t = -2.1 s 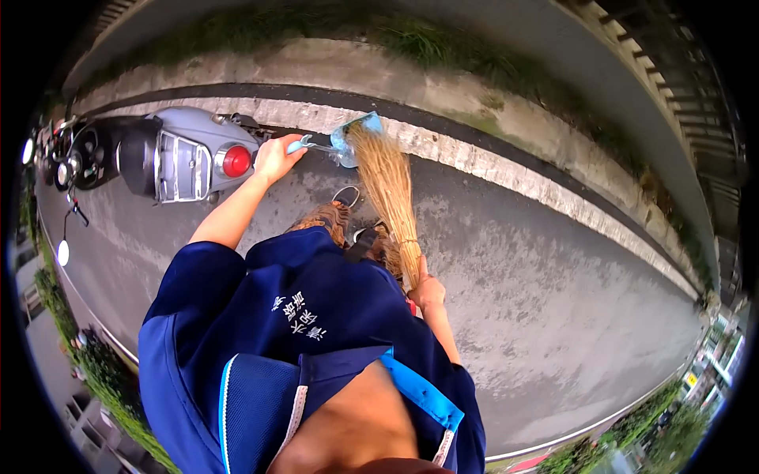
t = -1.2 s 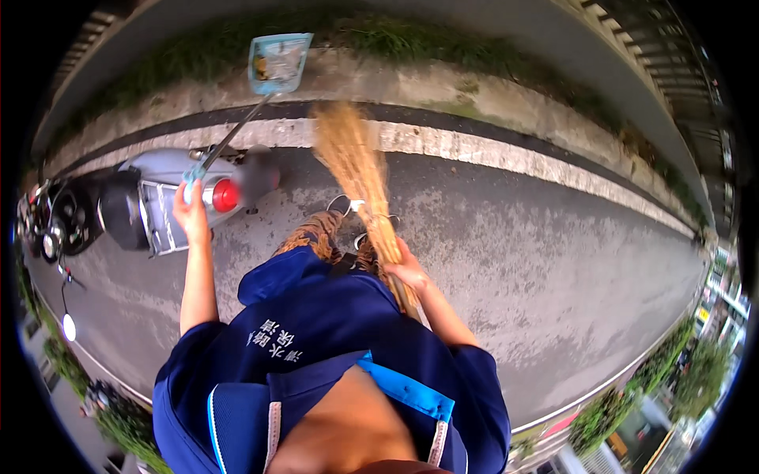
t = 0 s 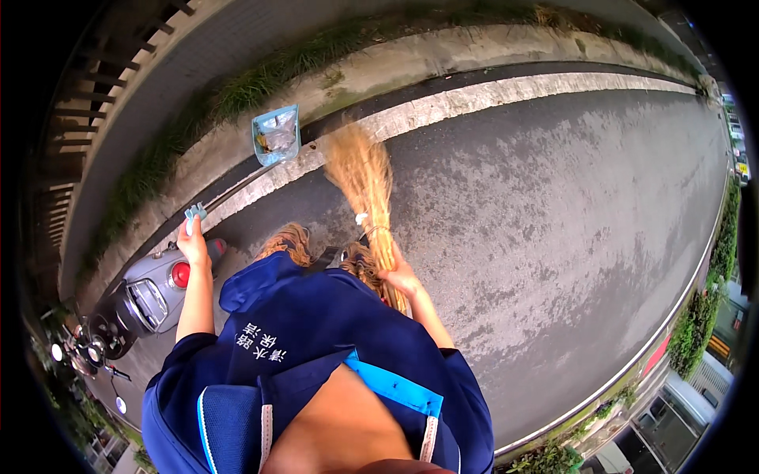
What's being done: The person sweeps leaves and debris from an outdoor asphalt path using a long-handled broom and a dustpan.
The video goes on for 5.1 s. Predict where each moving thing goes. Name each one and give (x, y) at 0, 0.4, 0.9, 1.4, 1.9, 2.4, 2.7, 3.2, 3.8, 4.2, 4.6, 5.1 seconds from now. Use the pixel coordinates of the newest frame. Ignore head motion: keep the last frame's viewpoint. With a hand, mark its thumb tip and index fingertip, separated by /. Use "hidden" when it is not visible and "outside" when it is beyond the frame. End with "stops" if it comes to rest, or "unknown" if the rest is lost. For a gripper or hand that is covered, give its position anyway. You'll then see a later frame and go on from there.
straw broom with bamboo handle: (371, 207) (441, 196) (466, 139) (528, 141) (560, 156) (553, 155) (565, 143) (550, 121) (561, 127) (579, 147) (635, 147) (658, 136)
blue long-handled dustpan: (276, 135) (336, 103) (391, 110) (458, 98) (518, 83) (528, 66) (526, 62) (530, 58) (532, 56) (579, 75) (615, 79) (632, 79)
left hand: (196, 217)/(193, 214) (232, 173)/(228, 169) (304, 133)/(297, 127) (380, 93)/(369, 86) (465, 54)/(458, 45) (499, 35)/(494, 30) (502, 28)/(497, 23) (503, 29)/(498, 24) (492, 30)/(487, 25) (542, 35)/(534, 30) (592, 40)/(585, 33) (617, 51)/(612, 46)
right hand: (379, 274)/(396, 242) (443, 252)/(461, 226) (468, 203)/(485, 177) (525, 180)/(534, 165) (555, 209)/(563, 194) (547, 193)/(557, 188) (567, 197)/(578, 183) (553, 166)/(564, 148) (580, 200)/(587, 173) (573, 206)/(573, 211) (621, 168)/(623, 170) (656, 144)/(652, 148)

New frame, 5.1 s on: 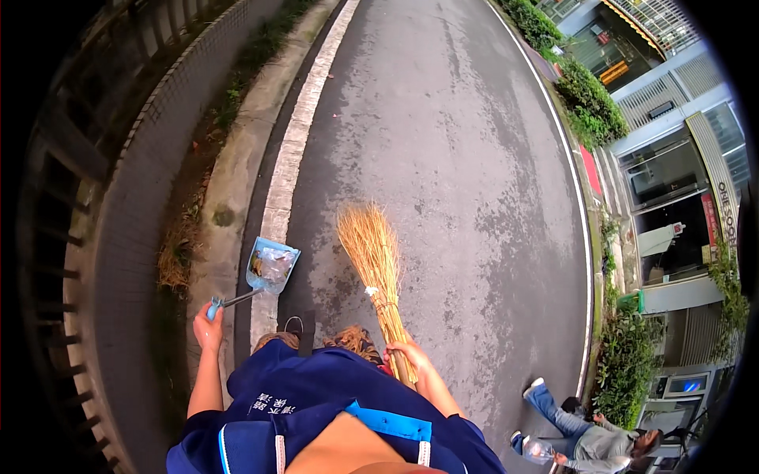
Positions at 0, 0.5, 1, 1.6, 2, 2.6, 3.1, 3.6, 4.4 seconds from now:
straw broom with bamboo handle: (381, 284) (373, 191) (372, 128) (372, 111) (393, 92) (373, 68) (390, 62) (393, 54) (367, 47)
blue long-handled dustpan: (272, 265) (295, 181) (312, 135) (323, 106) (329, 102) (331, 84) (331, 64) (335, 54) (328, 47)
left hand: (219, 309)/(211, 304) (214, 202)/(210, 202) (252, 131)/(245, 133) (272, 99)/(265, 102) (281, 89)/(271, 92) (290, 80)/(282, 84) (305, 63)/(294, 64) (310, 51)/(301, 53) (305, 44)/(297, 45)
right hand: (388, 347)/(390, 331) (368, 234)/(372, 223) (367, 155)/(377, 153) (377, 130)/(380, 130) (404, 108)/(406, 104) (388, 81)/(389, 79) (419, 75)/(413, 74) (410, 66)/(410, 63) (386, 55)/(380, 52)

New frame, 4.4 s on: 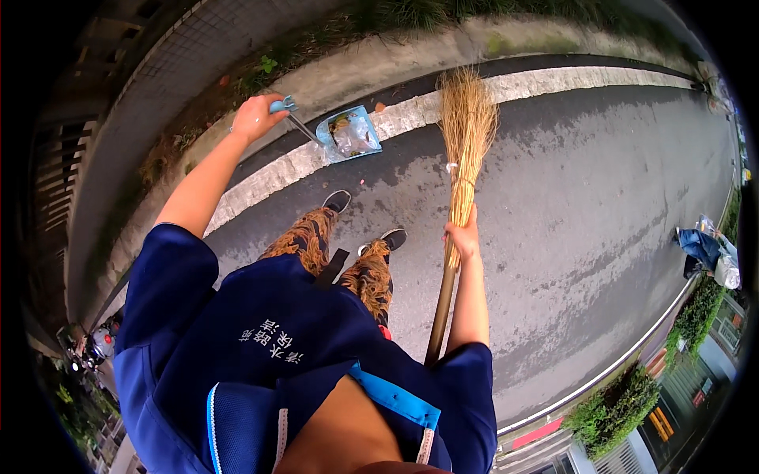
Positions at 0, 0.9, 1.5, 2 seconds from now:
straw broom with bamboo handle: (465, 172) (431, 237) (464, 237) (411, 273)
blue long-handled dustpan: (349, 134) (339, 146) (327, 198) (306, 228)
small brown leaf: (379, 107) (334, 133) (320, 194) (295, 224)
left hand: (285, 114)/(282, 102) (281, 132)/(278, 120) (241, 228)/(235, 215) (236, 264)/(230, 253)
right hand: (447, 226)/(472, 201) (454, 332)/(475, 294) (468, 310)/(486, 283) (448, 353)/(460, 317)

